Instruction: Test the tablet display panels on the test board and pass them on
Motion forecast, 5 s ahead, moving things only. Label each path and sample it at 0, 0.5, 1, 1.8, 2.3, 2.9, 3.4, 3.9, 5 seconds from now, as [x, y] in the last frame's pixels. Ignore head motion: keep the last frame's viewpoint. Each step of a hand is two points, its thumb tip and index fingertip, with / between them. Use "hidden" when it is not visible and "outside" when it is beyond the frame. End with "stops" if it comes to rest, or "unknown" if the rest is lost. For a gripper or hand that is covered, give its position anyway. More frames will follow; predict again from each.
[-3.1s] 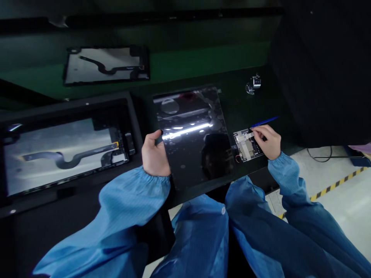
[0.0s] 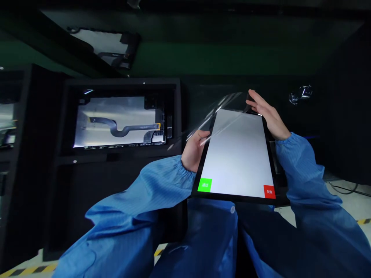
tablet display panel with flex cable: [238, 153] [236, 154] [237, 142] [235, 143] [233, 143] [232, 142] [232, 142] hidden [176, 68]
tablet display panel with flex cable: [120, 121] [120, 121] [120, 121] [120, 121] [120, 121] [120, 121] [120, 121] [120, 121] [131, 117]
right hand: [256, 105]/[246, 90] [267, 96]/[249, 89] [321, 100]/[292, 123] [289, 147]/[285, 144] [286, 146]/[280, 145] [275, 154]/[273, 156] [266, 159]/[269, 162] [273, 158]/[273, 161] [318, 104]/[355, 74]

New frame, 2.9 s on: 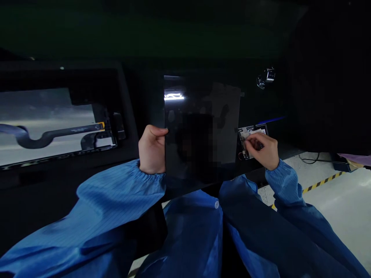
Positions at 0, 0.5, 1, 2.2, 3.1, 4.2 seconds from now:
tablet display panel with flex cable: [202, 133] [202, 133] hidden [91, 46] stops
tablet display panel with flex cable: [49, 126] [49, 126] [49, 126] [35, 119] outside [210, 134]
right hand: [248, 139]/[247, 141] [242, 146]/[245, 148] [247, 143]/[248, 146] [280, 85]/[307, 54] [263, 120]/[266, 106] [248, 143]/[249, 125]

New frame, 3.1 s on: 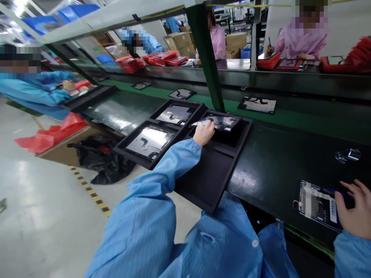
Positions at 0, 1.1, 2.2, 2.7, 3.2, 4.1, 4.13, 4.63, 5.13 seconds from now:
tablet display panel with flex cable: [217, 123] [279, 169] [283, 167] [280, 167] stops
left hand: [213, 130]/[214, 127] [254, 164]/[266, 166] [289, 182]/[287, 185] [296, 193]/[285, 192] [296, 196]/[285, 194] [289, 194]/[285, 195] [289, 194]/[285, 195] [290, 192]/[289, 196] [289, 192]/[289, 196]
right hand: [335, 191]/[340, 178] [307, 201]/[313, 184] [307, 200]/[309, 186] [307, 199]/[308, 186] [306, 200]/[306, 187] [305, 198]/[307, 185] [305, 198]/[308, 184] [302, 195]/[309, 182] [296, 190]/[313, 180]

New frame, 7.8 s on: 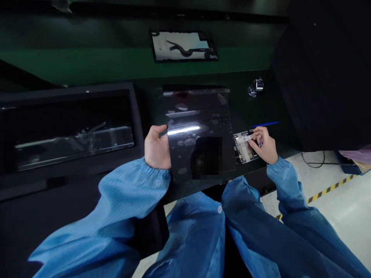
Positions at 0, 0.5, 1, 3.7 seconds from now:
tablet display panel with flex cable: hidden [197, 132] [201, 130] [205, 140]
right hand: [249, 141]/[252, 133] [251, 137]/[245, 137] [234, 148]/[239, 125] [215, 102]/[211, 72]

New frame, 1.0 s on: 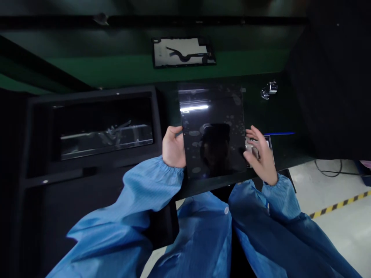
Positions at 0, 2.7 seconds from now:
tablet display panel with flex cable: [213, 131] [217, 141]
left hand: [183, 127]/[204, 118] [190, 129]/[196, 122]
right hand: [245, 150]/[251, 128] [229, 104]/[226, 76]

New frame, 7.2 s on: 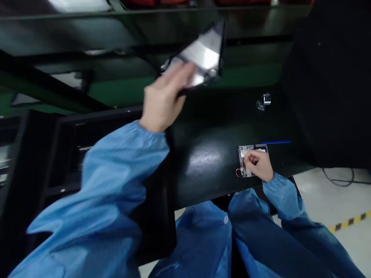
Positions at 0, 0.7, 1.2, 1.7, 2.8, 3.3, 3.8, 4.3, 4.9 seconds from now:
tablet display panel with flex cable: [198, 56] [175, 65] [128, 77] stops
tablet display panel with flex cable: [87, 141] [87, 141] [87, 141] [43, 135] [207, 149] [205, 146] [205, 144] stops
left hand: [170, 97]/[168, 75] [182, 78]/[184, 55] [117, 154]/[115, 132] [57, 128]/[67, 124] [224, 144]/[228, 141] [226, 157]/[220, 160] [234, 157]/[228, 165] stops
right hand: [246, 158]/[246, 161] [261, 102]/[268, 84] [257, 108]/[267, 82] [252, 153]/[249, 138] [250, 165]/[245, 156] [250, 159]/[244, 153] [248, 159]/[242, 153] stops

